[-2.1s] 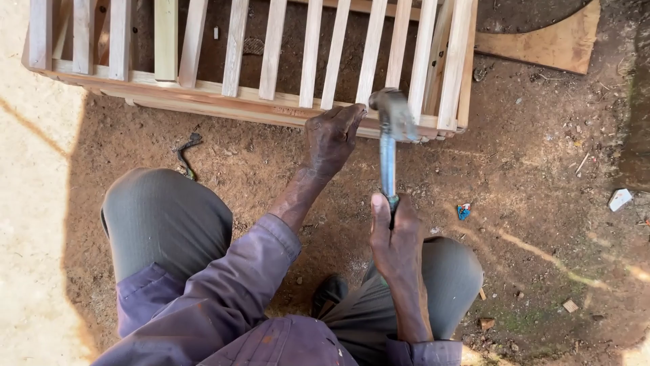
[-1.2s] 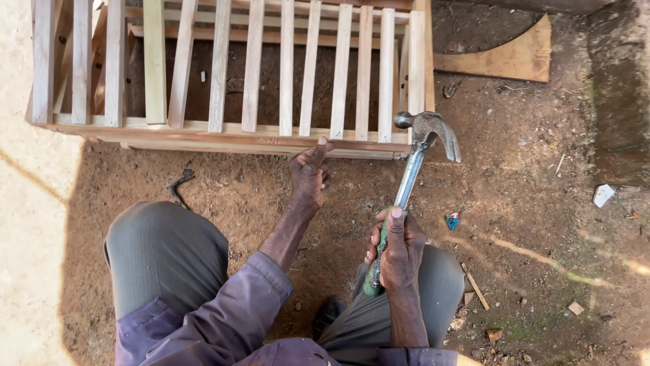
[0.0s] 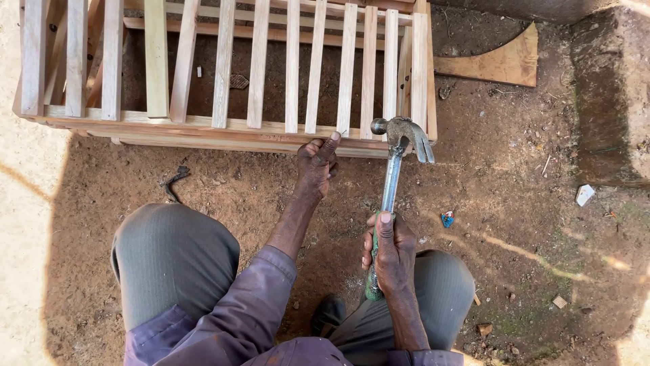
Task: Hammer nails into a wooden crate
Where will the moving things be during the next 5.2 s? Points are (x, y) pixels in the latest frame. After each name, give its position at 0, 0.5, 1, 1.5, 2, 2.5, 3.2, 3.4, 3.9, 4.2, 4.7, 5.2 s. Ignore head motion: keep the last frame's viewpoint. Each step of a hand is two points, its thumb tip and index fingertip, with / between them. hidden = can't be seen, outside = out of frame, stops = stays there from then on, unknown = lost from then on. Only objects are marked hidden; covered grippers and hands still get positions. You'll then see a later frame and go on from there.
claw hammer with green grip: (388, 201) (363, 193) (362, 191) (364, 191) (387, 188) (369, 190) (380, 184) (424, 172) (409, 173) (369, 189) (389, 190) (389, 161)
left hand: (339, 132)/(326, 152) (339, 132)/(326, 152) (339, 133)/(328, 151) (339, 133)/(334, 148) (334, 134)/(332, 150) (326, 121)/(328, 149) (329, 125)/(331, 151) (322, 117)/(320, 147) (323, 120)/(314, 147) (322, 123)/(316, 147) (320, 127)/(318, 149) (351, 145)/(349, 181)
right hand: (388, 216)/(366, 224) (363, 202)/(348, 217) (361, 200)/(347, 215) (364, 200)/(350, 218) (385, 200)/(365, 210) (367, 204)/(356, 216) (379, 198)/(364, 216) (409, 197)/(384, 200) (398, 196)/(379, 201) (366, 200)/(357, 218) (385, 205)/(368, 216) (353, 168)/(361, 158)

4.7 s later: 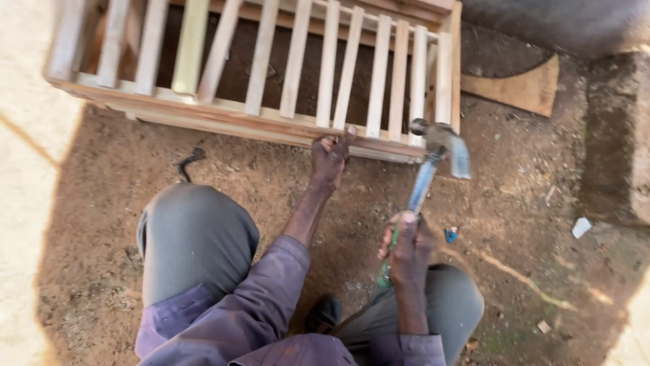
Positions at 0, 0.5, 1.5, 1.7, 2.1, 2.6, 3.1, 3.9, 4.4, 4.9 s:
claw hammer with green grip: (416, 201) (423, 173) (466, 190) (471, 189) (465, 194) (465, 199) (437, 186) (446, 186) (408, 186) (408, 184)
left hand: (353, 128)/(347, 151) (387, 152)/(378, 186) (360, 160)/(363, 179) (343, 191)/(343, 196) (350, 222)/(347, 222) (353, 223)/(347, 224) (378, 181)/(374, 179) (327, 169)/(327, 179) (369, 182)/(372, 189) (388, 182)/(382, 198)
right hand: (411, 215)/(391, 223) (388, 175)/(395, 166) (423, 184)/(428, 185) (426, 185)/(427, 189) (419, 191)/(421, 195) (421, 196)/(422, 199) (401, 189)/(407, 187) (403, 190)/(408, 191) (376, 189)/(386, 188) (383, 190)/(385, 192)

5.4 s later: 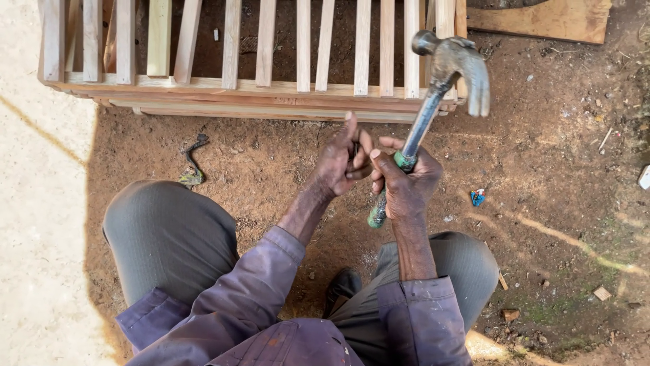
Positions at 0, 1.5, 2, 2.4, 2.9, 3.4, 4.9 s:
claw hammer with green grip: (414, 140) (396, 133) (385, 119) (347, 76) (362, 89) (362, 94) (379, 96)
narrow pale wooden slat: (325, 30) (325, 30) (325, 30) (322, 17) (329, 26) stops
small steel nail: hidden (359, 147) (343, 134) (307, 104) (322, 92) (329, 87) (331, 88)
left hand: (353, 104)/(382, 148) (356, 136)/(361, 134) (336, 133)/(342, 125) (298, 98)/(297, 96) (318, 87)/(313, 85) (325, 79)/(333, 83) (330, 87)/(333, 83)
right hand: (372, 149)/(382, 140) (360, 147)/(364, 149) (351, 128)/(359, 140) (322, 85)/(334, 94) (326, 84)/(339, 103) (324, 87)/(336, 107) (357, 97)/(356, 113)

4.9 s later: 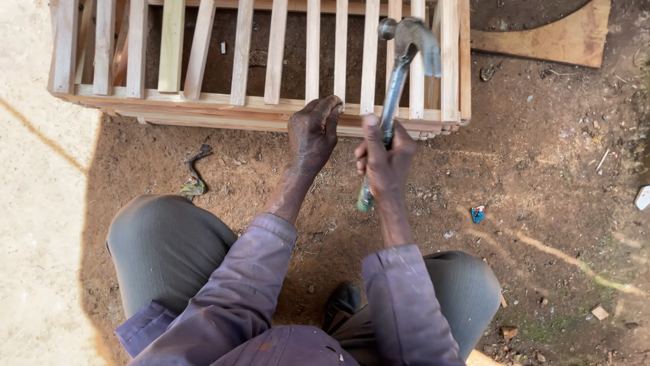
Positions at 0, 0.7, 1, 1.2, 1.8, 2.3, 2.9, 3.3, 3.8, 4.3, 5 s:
claw hammer with green grip: (388, 117) (371, 157) (371, 157) (369, 162) (382, 161) (397, 158) (393, 161) (361, 161) (370, 154) (386, 152) (380, 161)
left hand: (339, 105)/(342, 101) (334, 105)/(338, 100) (334, 105)/(337, 99) (332, 109)/(336, 103) (313, 108)/(323, 104) (328, 110)/(329, 126) (332, 107)/(325, 123) (330, 108)/(321, 124) (332, 107)/(324, 120) (330, 109)/(325, 120) (324, 103)/(314, 124)
right hand: (367, 118)/(365, 132) (368, 162)/(362, 180) (371, 162)/(361, 188) (368, 165)/(368, 190) (382, 162)/(367, 185) (397, 159)/(377, 180) (392, 161)/(374, 181) (362, 163)/(352, 186) (370, 161)/(358, 183) (385, 161)/(365, 176) (381, 165)/(361, 182)

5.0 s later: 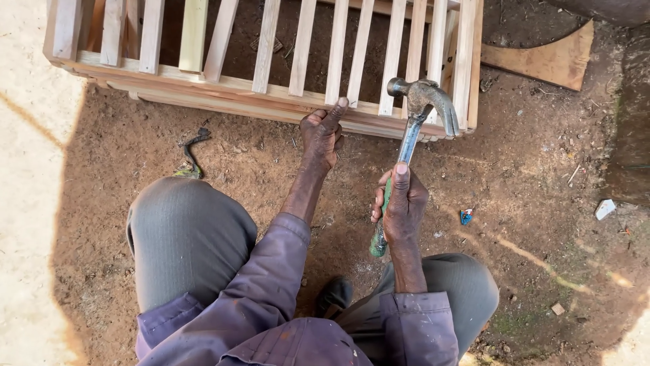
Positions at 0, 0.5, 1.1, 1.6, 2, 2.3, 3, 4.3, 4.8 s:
claw hammer with green grip: (403, 163) (401, 162) (376, 160) (396, 156) (407, 162) (447, 160) (363, 162) (459, 155) (465, 155)
left hand: (346, 100)/(333, 119) (351, 103)/(338, 117) (352, 102)/(344, 113) (348, 103)/(339, 114) (346, 101)/(336, 118) (312, 83)/(324, 119) (319, 100)/(318, 123) (328, 78)/(321, 104) (331, 83)/(317, 90)
right hand: (405, 167)/(381, 182) (402, 165)/(380, 182) (378, 157)/(365, 181) (397, 161)/(376, 178) (405, 167)/(384, 182) (434, 174)/(401, 177) (364, 160)/(352, 184) (463, 158)/(433, 178) (468, 161)/(438, 179)

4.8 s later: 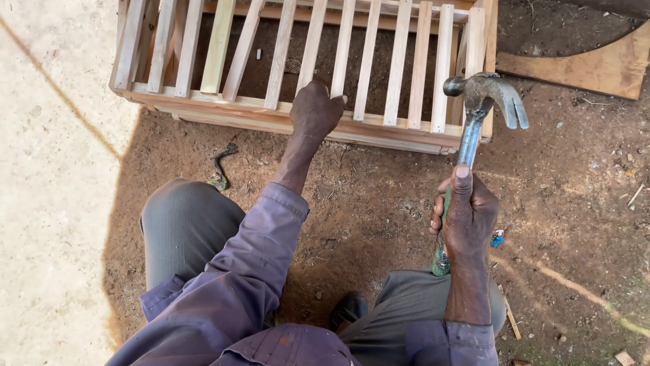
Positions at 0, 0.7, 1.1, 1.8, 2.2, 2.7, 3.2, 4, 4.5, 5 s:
claw hammer with green grip: (465, 165) (463, 168) (458, 165) (410, 171) (418, 168) (404, 170) (414, 172) (418, 170) (438, 164) (438, 170)
bunch of steel nails: hidden hidden hidden (347, 156) (378, 174) (378, 191) (382, 191) hidden hidden hidden
small steel nail: hidden hidden hidden hidden hidden hidden hidden (399, 179) (364, 144) (331, 112)
left hand: (340, 98)/(328, 105) (339, 100)/(326, 104) (340, 99)/(326, 105) (333, 128)/(364, 117) (375, 145)/(408, 136) (390, 155)/(417, 146) (394, 155)/(422, 155) (397, 169)/(400, 172) (371, 151)/(372, 151) (329, 109)/(331, 105)
right hand: (466, 170)/(438, 190) (463, 171)/(436, 191) (459, 170)/(434, 191) (368, 179)/(378, 171) (391, 168)/(401, 162) (393, 182)/(392, 182) (402, 181)/(399, 183) (405, 176)/(406, 178) (403, 166)/(405, 175) (406, 167)/(407, 180)

